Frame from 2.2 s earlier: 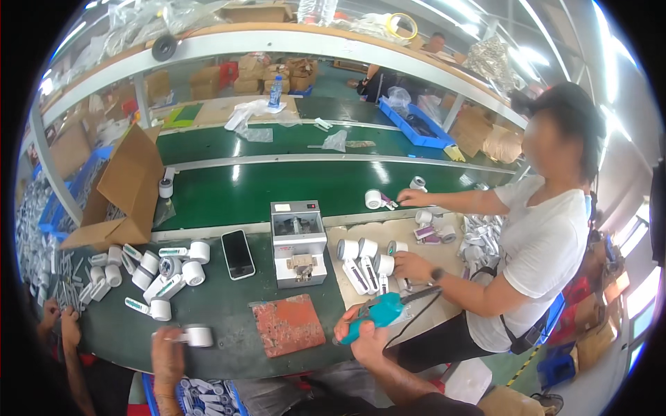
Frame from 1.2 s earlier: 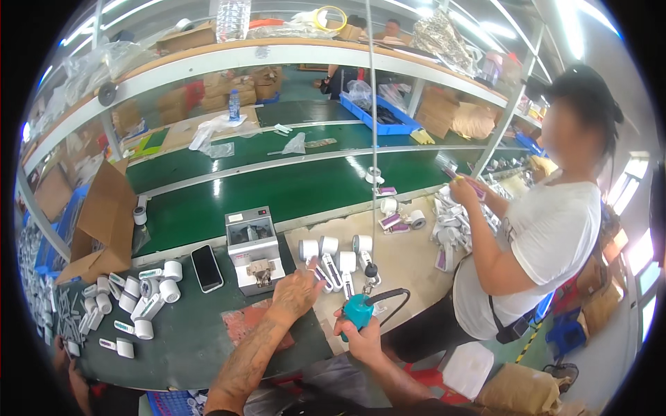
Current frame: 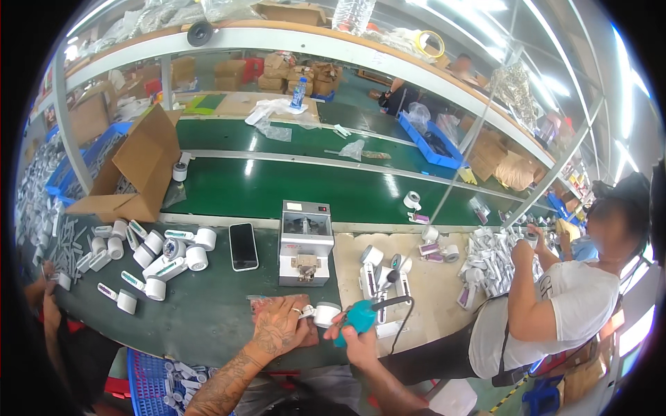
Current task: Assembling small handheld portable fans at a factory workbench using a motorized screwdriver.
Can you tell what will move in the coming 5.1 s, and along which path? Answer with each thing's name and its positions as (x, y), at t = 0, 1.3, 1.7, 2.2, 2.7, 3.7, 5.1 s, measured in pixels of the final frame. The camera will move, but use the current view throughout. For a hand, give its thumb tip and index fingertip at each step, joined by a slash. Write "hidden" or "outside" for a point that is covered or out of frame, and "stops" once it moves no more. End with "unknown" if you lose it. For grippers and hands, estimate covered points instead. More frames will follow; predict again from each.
teal electric screwdriver: (358, 318) (345, 246) (332, 241) (340, 265) (335, 265) (342, 277) (391, 323)
white handheld fan with purple label: (321, 314) (313, 310) (310, 309) (308, 310) (307, 311) (306, 310) (121, 302)
right hand: (343, 326)/(335, 321) (334, 242)/(321, 239) (319, 239)/(313, 242) (325, 264)/(318, 265) (322, 265)/(315, 271) (328, 278)/(320, 277) (397, 325)/(367, 316)

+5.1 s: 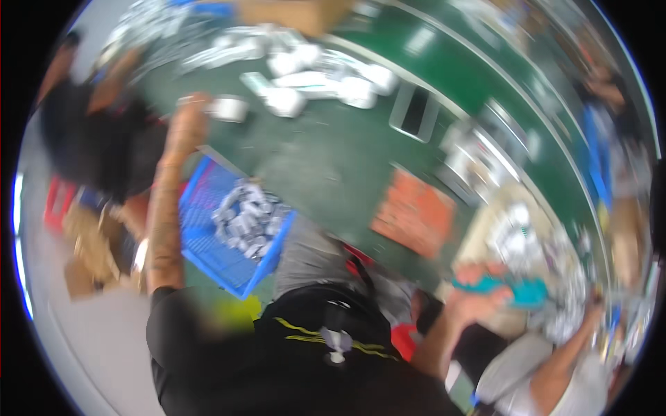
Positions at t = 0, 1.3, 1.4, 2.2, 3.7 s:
teal electric screwdriver: (505, 290) (492, 309) (493, 307) (528, 254) (511, 196)
white handheld fan with purple label: hidden (542, 224) (545, 226) (459, 223) (452, 215)
left hand: (199, 114)/(207, 103) (505, 224)/(508, 211) (505, 227)/(508, 213) (433, 227)/(436, 214) (436, 211)/(441, 201)
right hand: (509, 298)/(490, 265) (480, 315)/(472, 280) (481, 312)/(472, 278) (537, 264)/(512, 215) (498, 186)/(483, 184)

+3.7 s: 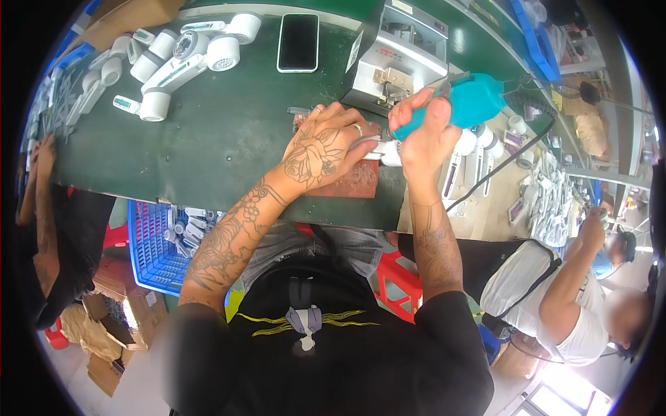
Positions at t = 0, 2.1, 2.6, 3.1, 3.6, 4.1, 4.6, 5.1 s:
teal electric screwdriver: (456, 106) (492, 189) (472, 213) (460, 211) (447, 225) (471, 258) (507, 179) (464, 72)
white handheld fan with green label: (147, 105) (147, 105) (147, 105) (106, 115) (93, 115) stops
white handheld fan with purple label: (383, 152) (348, 212) (120, 148) (83, 149) (78, 155) hidden hidden hidden
white handheld fan with purple label: (460, 154) (460, 154) (460, 154) (460, 154) (460, 154) (464, 153) (396, 163) (389, 159)
left hand: (368, 145)/(371, 132) (344, 176)/(360, 156) (117, 149)/(116, 126) (134, 105)/(116, 98) (334, 132)/(325, 108) (446, 169)/(439, 150) (371, 159)/(375, 145) (372, 153)/(374, 141)
right hand: (436, 97)/(416, 99) (507, 193)/(466, 157) (484, 224)/(445, 189) (466, 207)/(428, 195) (433, 237)/(415, 197) (453, 271)/(445, 232) (518, 184)/(469, 134) (449, 59)/(428, 60)

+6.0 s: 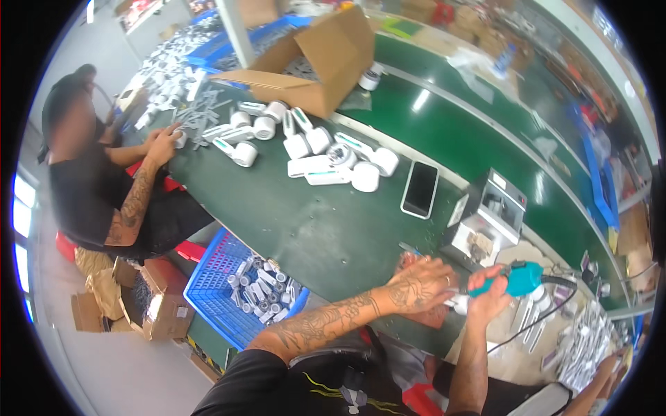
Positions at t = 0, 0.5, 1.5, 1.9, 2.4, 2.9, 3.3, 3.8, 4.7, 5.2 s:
teal electric screwdriver: (510, 281) (526, 247) (516, 279) (513, 280) (521, 344) (502, 355) (498, 382) (508, 370) (521, 291) (525, 233)
white handheld fan with purple label: (456, 303) (455, 283) (455, 285) (456, 284) (411, 292) (233, 195) stops
white handheld fan with purple label: (528, 289) (528, 289) (528, 289) (528, 289) (528, 289) (528, 289) (529, 289) (526, 298) (454, 298) (457, 286)
left hand: (447, 296)/(447, 288) (443, 283)/(445, 270) (443, 286)/(451, 270) (446, 286)/(453, 268) (393, 280)/(408, 274) (341, 228)/(352, 211) (530, 309)/(519, 292) (508, 301)/(507, 288) (445, 295)/(446, 282) (446, 281)/(451, 272)
right hand: (500, 278)/(491, 273) (517, 234)/(503, 227) (510, 272)/(494, 263) (507, 275)/(488, 270) (534, 357)/(513, 316) (492, 364)/(477, 333) (484, 390)/(482, 358) (499, 378)/(491, 348) (521, 298)/(497, 261) (516, 220)/(503, 218)

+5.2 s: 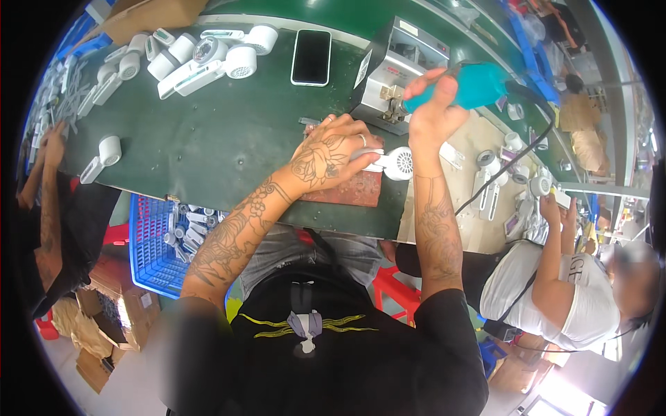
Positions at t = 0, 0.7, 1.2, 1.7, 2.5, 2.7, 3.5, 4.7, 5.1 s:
teal electric screwdriver: (462, 88) (456, 118) (446, 119) (462, 87) (455, 146) (454, 140) (461, 239) (445, 237) (457, 249)
white handheld fan with purple label: (389, 162) (387, 164) (384, 162) (391, 163) (384, 163) (383, 157) (340, 162) (139, 106) (126, 111)
left hand: (374, 159)/(377, 148) (372, 157)/(373, 148) (370, 156)/(372, 146) (369, 157)/(374, 149) (368, 156)/(375, 147) (366, 151)/(373, 140) (316, 170)/(324, 147) (121, 117)/(125, 94) (453, 184)/(445, 163)
right hand: (447, 73)/(429, 74) (435, 109)/(417, 107) (431, 107)/(410, 109) (448, 73)/(427, 74) (441, 139)/(415, 133) (442, 134)/(416, 133) (465, 254)/(435, 217) (432, 246)/(412, 216) (445, 258)/(429, 225)

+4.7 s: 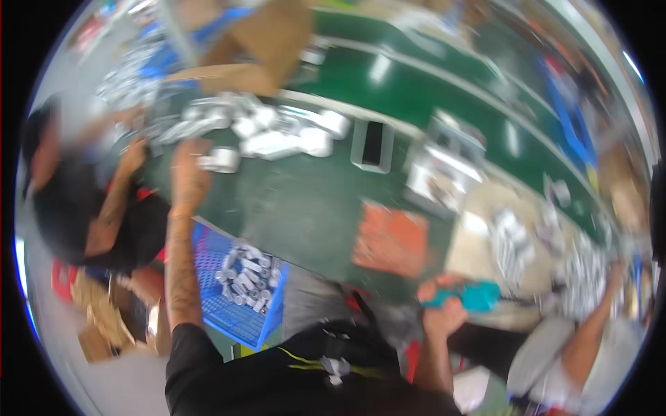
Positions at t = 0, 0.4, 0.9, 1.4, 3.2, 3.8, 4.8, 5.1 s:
teal electric screwdriver: (466, 297) (478, 309) (486, 318) (479, 265) (473, 197) (488, 179) (475, 218) (475, 218)
white handheld fan with purple label: (504, 229) (504, 229) (496, 212) (436, 241) (421, 238) stops
left hand: (199, 164)/(205, 146) (480, 253)/(474, 233) (494, 227)/(479, 214) (413, 252)/(421, 235) (411, 234)/(414, 223) stops
right hand: (453, 304)/(440, 280) (464, 314)/(455, 288) (470, 324)/(470, 300) (465, 267)/(457, 250) (456, 191)/(444, 194) (474, 164)/(459, 164) (463, 209)/(449, 208) (462, 213)/(445, 214)

